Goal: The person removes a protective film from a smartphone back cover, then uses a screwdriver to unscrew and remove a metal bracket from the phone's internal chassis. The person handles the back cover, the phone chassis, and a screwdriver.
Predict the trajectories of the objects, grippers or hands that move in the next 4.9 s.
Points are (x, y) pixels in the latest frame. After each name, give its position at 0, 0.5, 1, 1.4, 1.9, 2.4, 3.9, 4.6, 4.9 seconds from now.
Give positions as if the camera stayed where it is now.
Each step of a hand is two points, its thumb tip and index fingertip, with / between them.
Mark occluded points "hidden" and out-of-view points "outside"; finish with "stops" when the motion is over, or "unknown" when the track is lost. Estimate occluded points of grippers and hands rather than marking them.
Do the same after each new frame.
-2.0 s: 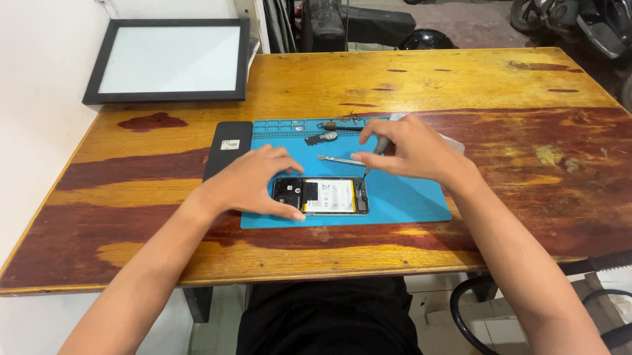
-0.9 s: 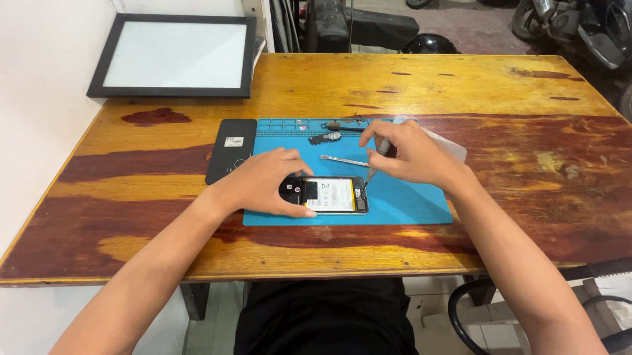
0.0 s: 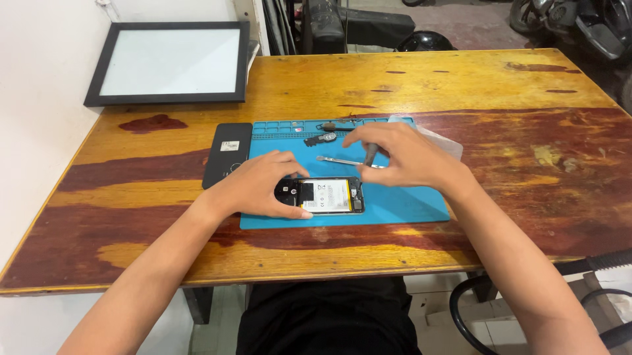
right hand: (361, 169)/(348, 147) (360, 169)/(350, 149) (354, 163)/(352, 148) (355, 152)/(351, 143) (356, 154)/(351, 147) (356, 154)/(349, 148) (361, 173)/(343, 148) (351, 170)/(347, 152) (351, 172)/(345, 148)

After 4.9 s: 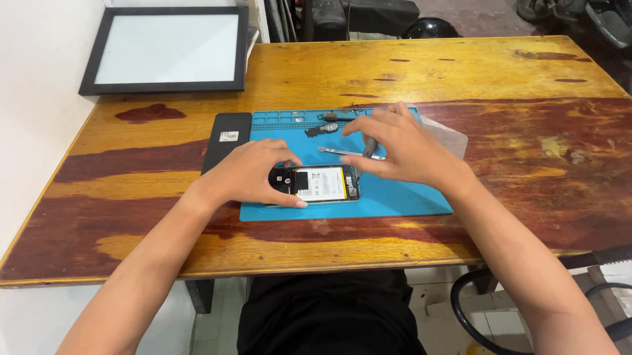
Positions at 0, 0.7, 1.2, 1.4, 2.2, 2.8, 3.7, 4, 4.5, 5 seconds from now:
grey precision screwdriver: (368, 153) (373, 154) (376, 147) (370, 141) (371, 156) (365, 165) (363, 164) stops
left hand: (300, 210)/(295, 170) (300, 209)/(296, 170) (303, 200)/(303, 167) (330, 193)/(335, 171) (321, 154)/(314, 150) (324, 162)/(314, 159) (324, 166)/(317, 162) (327, 159)/(319, 161) (327, 154)/(318, 162) (332, 166)/(321, 168)
right hand: (352, 163)/(346, 138) (365, 166)/(356, 152) (365, 146)/(361, 139) (363, 136)/(362, 127) (365, 156)/(354, 147) (357, 165)/(347, 157) (348, 162)/(340, 154) (346, 175)/(333, 159) (354, 174)/(323, 152) (350, 167)/(335, 149)

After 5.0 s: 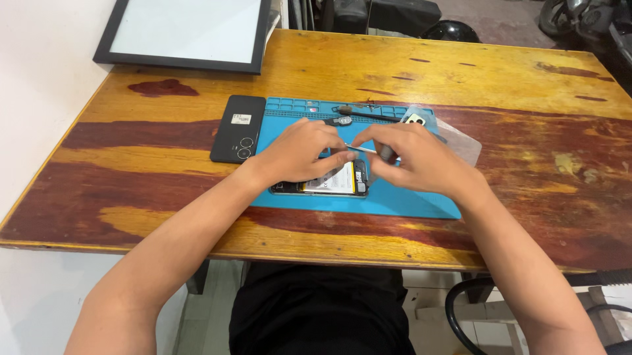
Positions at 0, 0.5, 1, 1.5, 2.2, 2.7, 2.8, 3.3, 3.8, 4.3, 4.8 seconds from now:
opened smartphone chassis with white battery: (319, 178) (319, 178) (319, 178) (319, 178) (319, 178) (347, 184) (358, 188) (369, 194) stops
grey precision screwdriver: (382, 159) (383, 158) (390, 150) (391, 130) (388, 130) (390, 137) (391, 143) (365, 153) (358, 152) (355, 157) (329, 145)
left hand: (352, 161)/(338, 162) (352, 160)/(344, 158) (355, 159)/(334, 165) (351, 161)/(347, 155) (317, 183)/(309, 161) (334, 207)/(337, 164) (347, 211)/(349, 167) (326, 152)/(319, 148) (328, 161)/(323, 156) (326, 172)/(319, 159) (330, 173)/(317, 158)
right hand: (370, 163)/(357, 144) (367, 164)/(361, 148) (381, 143)/(376, 135) (385, 117)/(388, 110) (384, 120)/(388, 114) (385, 126)/(387, 118) (388, 129)/(387, 120) (361, 146)/(363, 140) (354, 152)/(356, 135) (349, 158)/(347, 145) (316, 142)/(313, 129)

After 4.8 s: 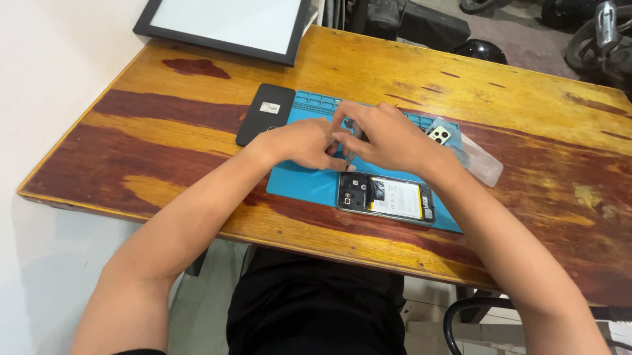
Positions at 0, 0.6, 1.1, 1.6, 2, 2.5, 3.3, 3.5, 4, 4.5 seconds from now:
grey precision screwdriver: (353, 143) (359, 143) (359, 145) (359, 143) (360, 146) (366, 144) (372, 154) (358, 167) (360, 169) (359, 174)
left hand: (348, 172)/(336, 155) (347, 168)/(336, 152) (344, 159)/(347, 150) (333, 151)/(329, 145) (339, 154)/(339, 145) (338, 156)/(346, 153) (351, 151)/(353, 145) (341, 157)/(351, 151) (345, 151)/(356, 142) (349, 151)/(357, 142)
right hand: (340, 138)/(339, 125) (339, 152)/(339, 139) (354, 157)/(341, 134) (354, 154)/(335, 135) (352, 151)/(342, 136) (366, 142)/(355, 137) (368, 154)/(359, 148) (355, 174)/(348, 171) (354, 176)/(357, 174) (355, 190)/(348, 178)

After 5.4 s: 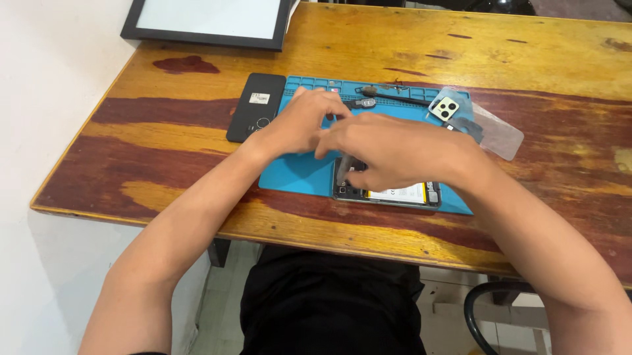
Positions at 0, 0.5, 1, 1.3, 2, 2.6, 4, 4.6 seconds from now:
grey precision screwdriver: (347, 163) (341, 175) (342, 160) (346, 158) (353, 154) (348, 160) (381, 143) (374, 161)
left hand: (342, 139)/(352, 123) (344, 140)/(352, 121) (328, 147)/(344, 118) (333, 131)/(344, 118) (331, 137)/(344, 123) (330, 137)/(346, 126) (330, 179)/(334, 173) (349, 158)/(321, 150)
right hand: (336, 176)/(324, 154) (327, 170)/(323, 148) (326, 176)/(324, 157) (336, 179)/(328, 161) (344, 172)/(345, 168) (343, 172)/(351, 168) (366, 145)/(360, 134) (353, 172)/(353, 162)

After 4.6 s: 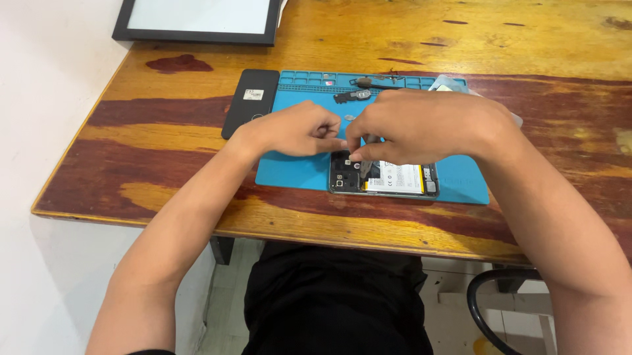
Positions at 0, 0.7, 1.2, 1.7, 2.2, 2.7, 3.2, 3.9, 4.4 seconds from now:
grey precision screwdriver: (369, 152) (369, 154) (365, 163) (365, 158) (366, 158) (368, 157) (377, 135) (370, 139) (373, 127)
right hand: (348, 164)/(348, 153) (358, 161)/(352, 159) (358, 160)/(373, 158) (356, 182)/(348, 156) (359, 180)/(368, 150) (364, 174)/(395, 155) (369, 157)/(380, 135) (363, 142)/(388, 132) (361, 157)/(375, 122)

